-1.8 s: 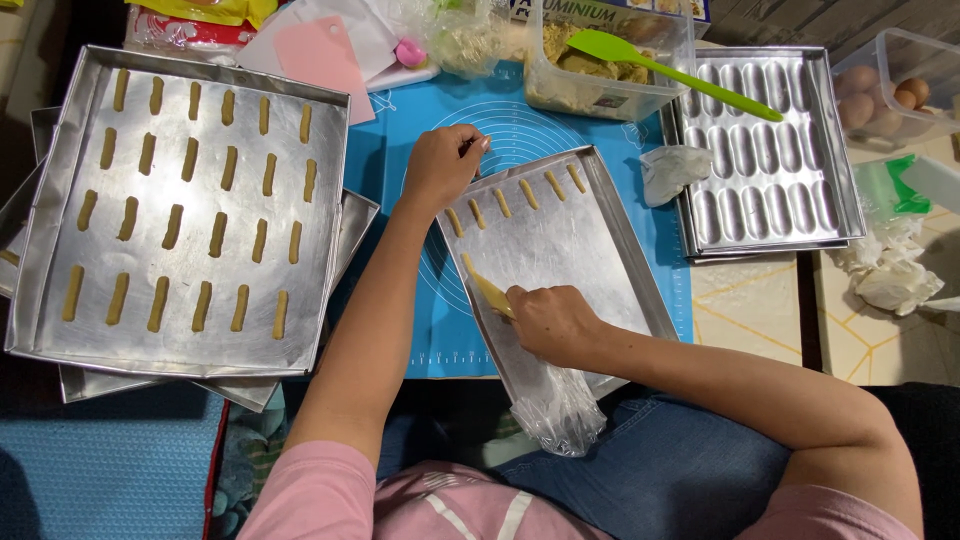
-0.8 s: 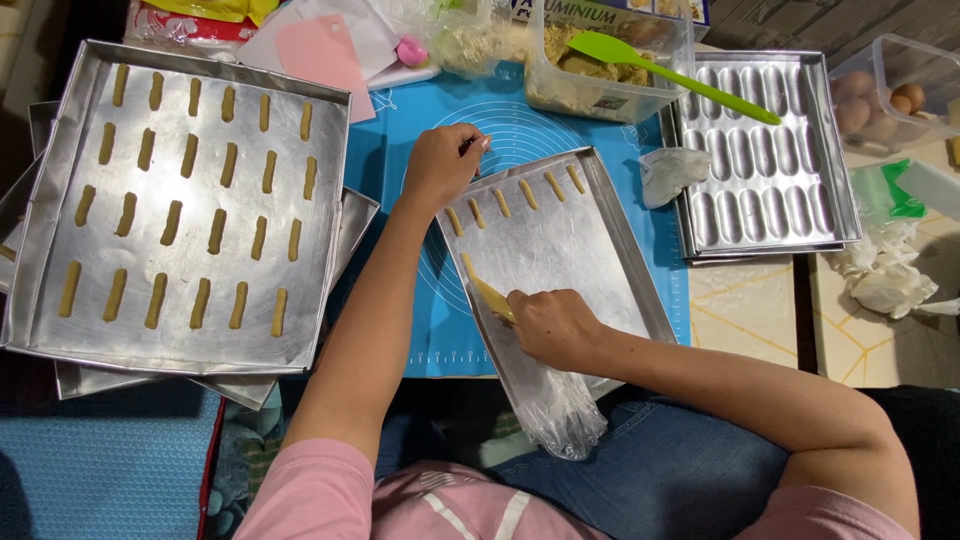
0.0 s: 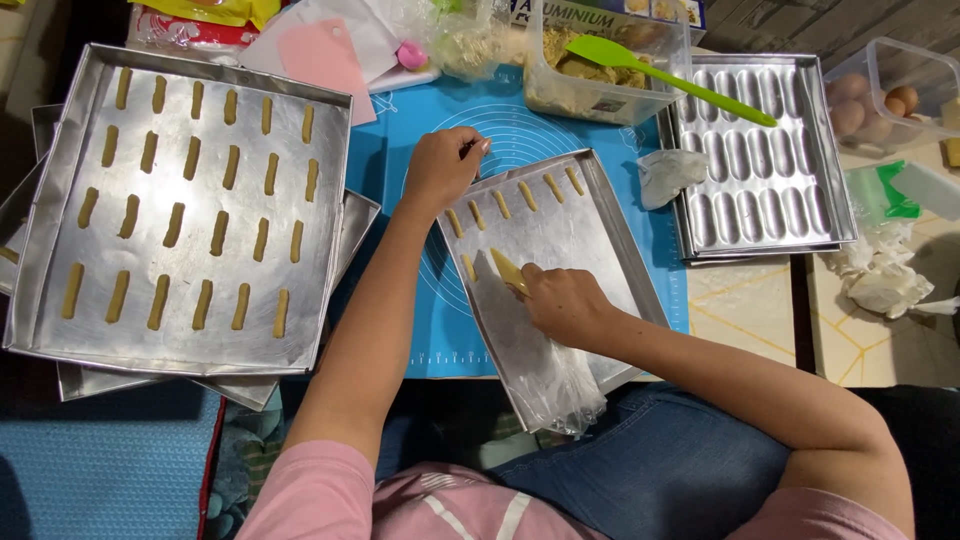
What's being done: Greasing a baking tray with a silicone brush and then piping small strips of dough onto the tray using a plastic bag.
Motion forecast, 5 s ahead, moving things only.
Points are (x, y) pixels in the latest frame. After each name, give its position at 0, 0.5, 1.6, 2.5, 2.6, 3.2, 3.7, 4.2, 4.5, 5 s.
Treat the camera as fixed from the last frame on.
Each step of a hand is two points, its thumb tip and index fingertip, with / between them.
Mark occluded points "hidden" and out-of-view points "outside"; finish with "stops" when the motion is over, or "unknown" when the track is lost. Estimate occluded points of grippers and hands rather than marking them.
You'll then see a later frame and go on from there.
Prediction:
plastic piping bag of dough: (534, 306) (532, 306) (531, 307) (533, 313) (533, 313) (536, 319) (537, 321) (562, 309) (559, 303) (553, 301)
right hand: (528, 295)/(533, 296) (526, 293)/(528, 292) (527, 295)/(531, 295) (533, 298)/(535, 299) (532, 298)/(535, 301) (538, 304)/(540, 308) (539, 312)/(542, 311) (557, 284)/(568, 294) (552, 286)/(558, 289) (549, 283)/(554, 287)

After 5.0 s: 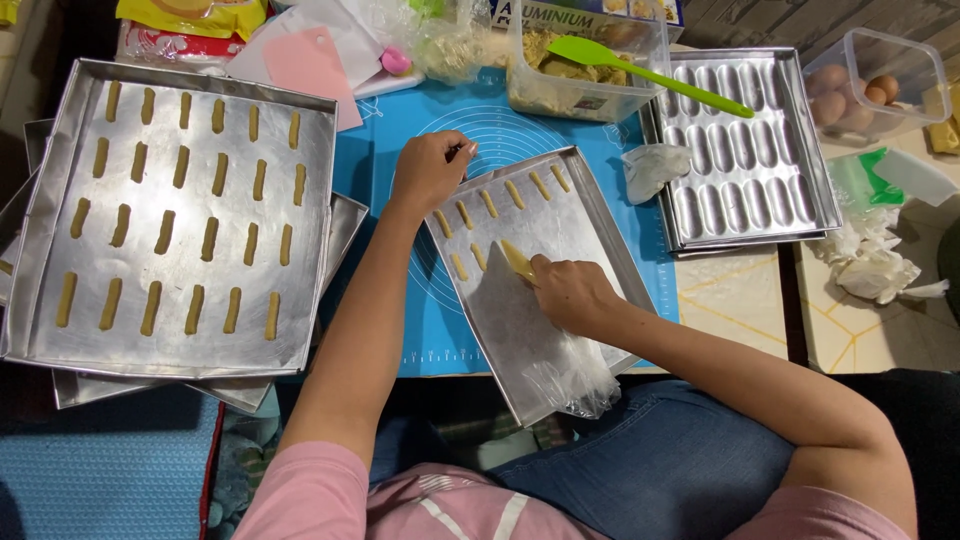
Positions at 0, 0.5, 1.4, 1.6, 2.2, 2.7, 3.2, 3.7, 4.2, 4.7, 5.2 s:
plastic piping bag of dough: (543, 297) (540, 295) (541, 296) (541, 296) (543, 302) (545, 304) (546, 307) (547, 309) (566, 311) (579, 300) (555, 304)
partly filled aluminium baking tray: (542, 274) (541, 275) (542, 275) (542, 275) (541, 275) (541, 274) (541, 275) (541, 275) (540, 275) (537, 280) (529, 295)
left hand: (470, 146)/(475, 157) (469, 145)/(474, 156) (467, 146)/(473, 156) (467, 145)/(473, 157) (467, 144)/(472, 158) (467, 143)/(472, 156) (467, 143)/(472, 154) (465, 143)/(472, 154) (471, 149)/(476, 153) (485, 180)/(488, 175) (481, 185)/(480, 188)
right hand: (538, 280)/(543, 283) (540, 276)/(540, 281) (543, 281)/(544, 285) (543, 280)/(545, 284) (545, 287)/(547, 290) (547, 291)/(547, 289) (548, 292)/(550, 294) (552, 293)/(553, 300) (558, 281)/(571, 300) (563, 274)/(578, 287) (551, 287)/(550, 289)

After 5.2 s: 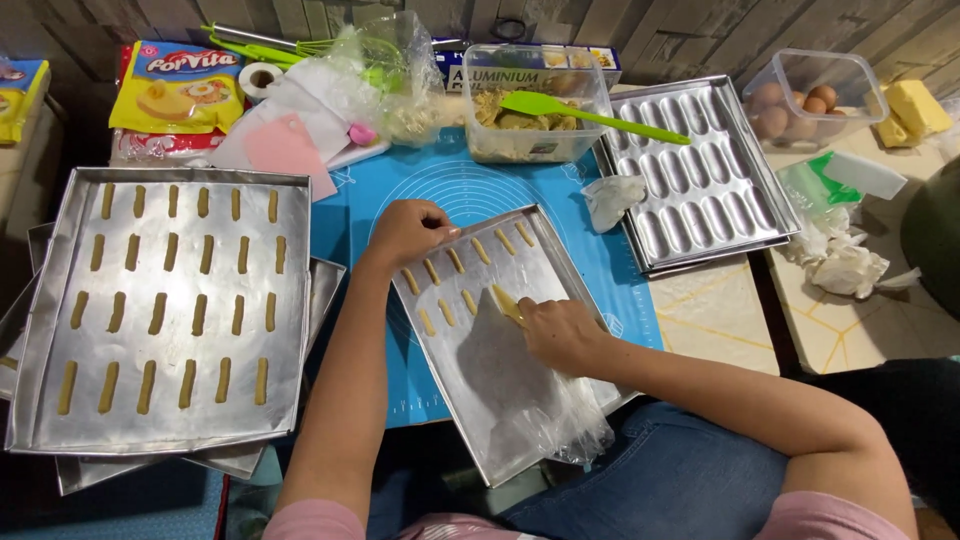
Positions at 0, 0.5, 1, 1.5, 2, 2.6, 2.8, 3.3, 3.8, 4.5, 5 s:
plastic piping bag of dough: (537, 339) (532, 337) (530, 338) (531, 337) (533, 341) (536, 345) (535, 346) (538, 349) (540, 351) (544, 353) (578, 336)
right hand: (531, 323)/(531, 325) (530, 317)/(527, 320) (529, 319)/(530, 325) (532, 317)/(533, 327) (531, 318)/(535, 333) (536, 322)/(538, 337) (538, 323)/(542, 338) (539, 328)/(541, 338) (544, 333)/(544, 340) (546, 335)/(547, 344) (580, 312)/(562, 300)

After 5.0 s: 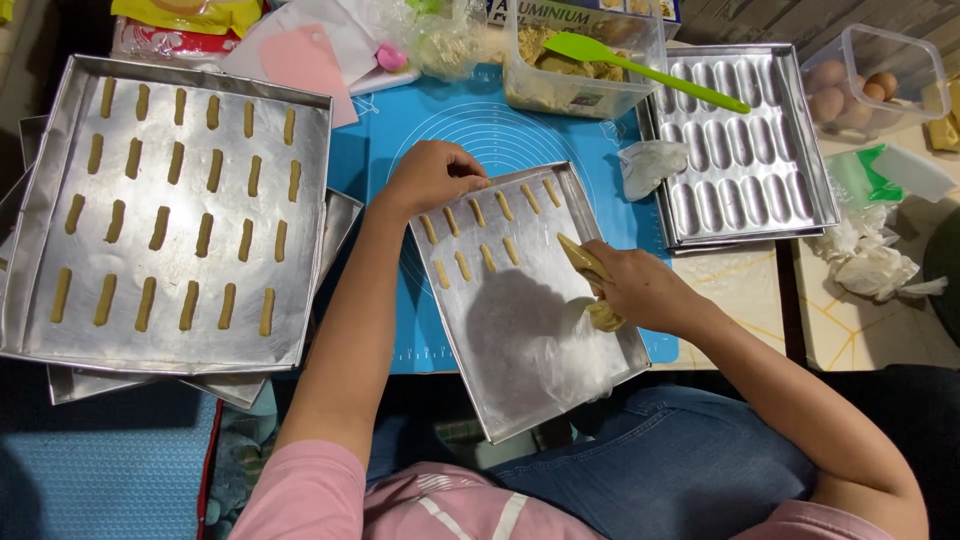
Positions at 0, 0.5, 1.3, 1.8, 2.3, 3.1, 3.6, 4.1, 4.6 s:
plastic piping bag of dough: (597, 303) (594, 308) (558, 304) (557, 300) (556, 300) (557, 305) (559, 310) (561, 315) (562, 319)
right hand: (603, 278)/(585, 264) (582, 275)/(582, 264) (567, 275)/(567, 284) (570, 276)/(566, 287) (569, 277)/(567, 288) (570, 283)/(569, 291) (572, 289)/(570, 291) (573, 295)/(570, 294) (574, 298)/(574, 305)

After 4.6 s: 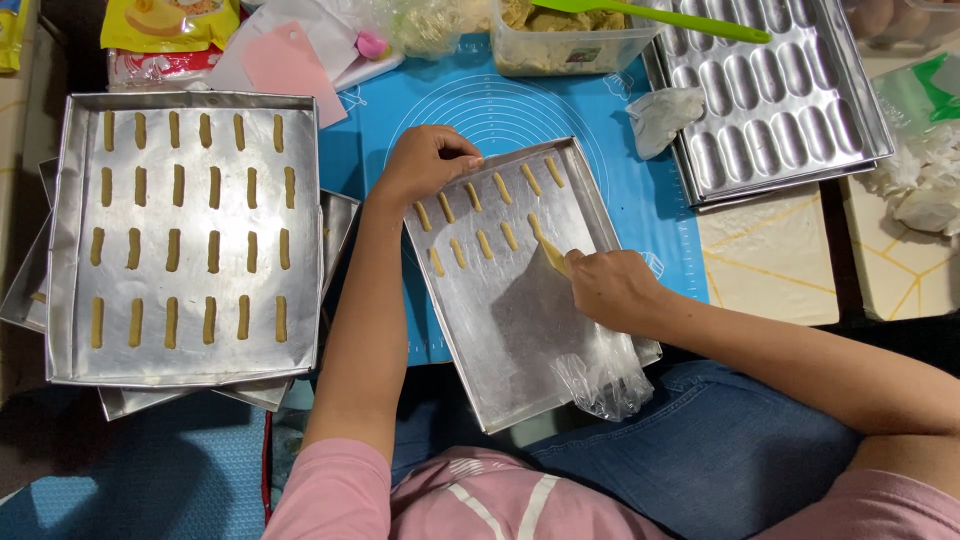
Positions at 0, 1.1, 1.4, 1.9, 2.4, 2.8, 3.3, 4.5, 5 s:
plastic piping bag of dough: (579, 294) (593, 270) (593, 270) (592, 270) (593, 272) (596, 276) (598, 280) (617, 288) (662, 233)
left hand: (478, 163)/(483, 157) (476, 163)/(483, 158) (475, 163)/(482, 159) (478, 164)/(483, 159) (478, 166)/(482, 159) (476, 165)/(481, 160) (476, 165)/(480, 158) (475, 164)/(480, 158) (458, 156)/(468, 154)
right hand: (588, 272)/(591, 278) (597, 235)/(601, 250) (600, 237)/(601, 248) (603, 239)/(598, 239) (603, 244)/(599, 244) (604, 247)/(603, 253) (607, 253)/(610, 267) (605, 257)/(622, 272) (661, 190)/(664, 192)

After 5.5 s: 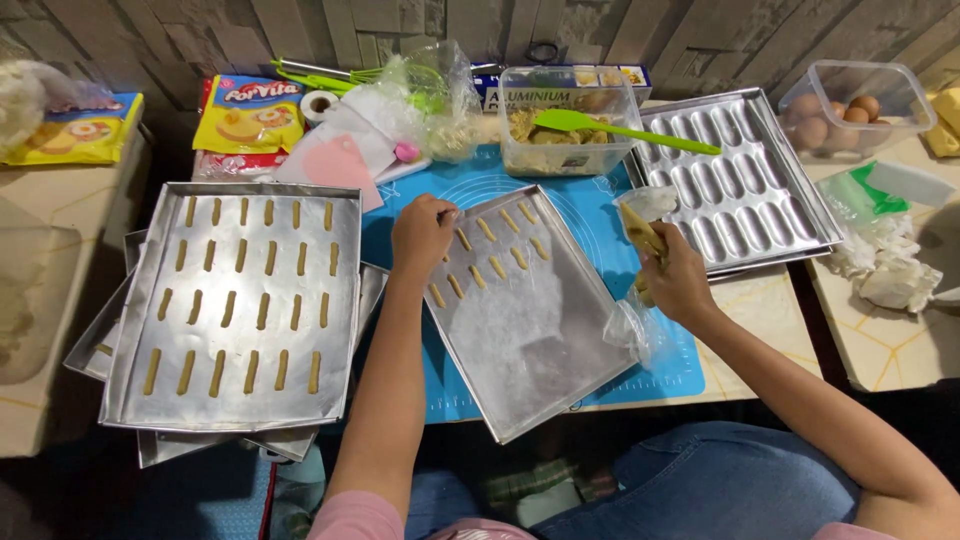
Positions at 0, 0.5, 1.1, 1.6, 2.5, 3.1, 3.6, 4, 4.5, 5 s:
plastic piping bag of dough: (645, 270) (660, 280) (660, 317) (627, 347) (610, 325) (616, 327) (658, 359) (593, 352) (561, 373) (545, 369)
partly filled aluminium baking tray: (525, 303) (527, 304) (545, 295) stops
right hand: (643, 255)/(645, 229) (672, 262)/(667, 254) (656, 276)/(646, 274) (623, 323)/(601, 300) (601, 303)/(592, 299) (606, 291)/(598, 308) (629, 330)/(638, 327) (564, 328)/(573, 323) (520, 355)/(534, 352) (520, 348)/(527, 348)

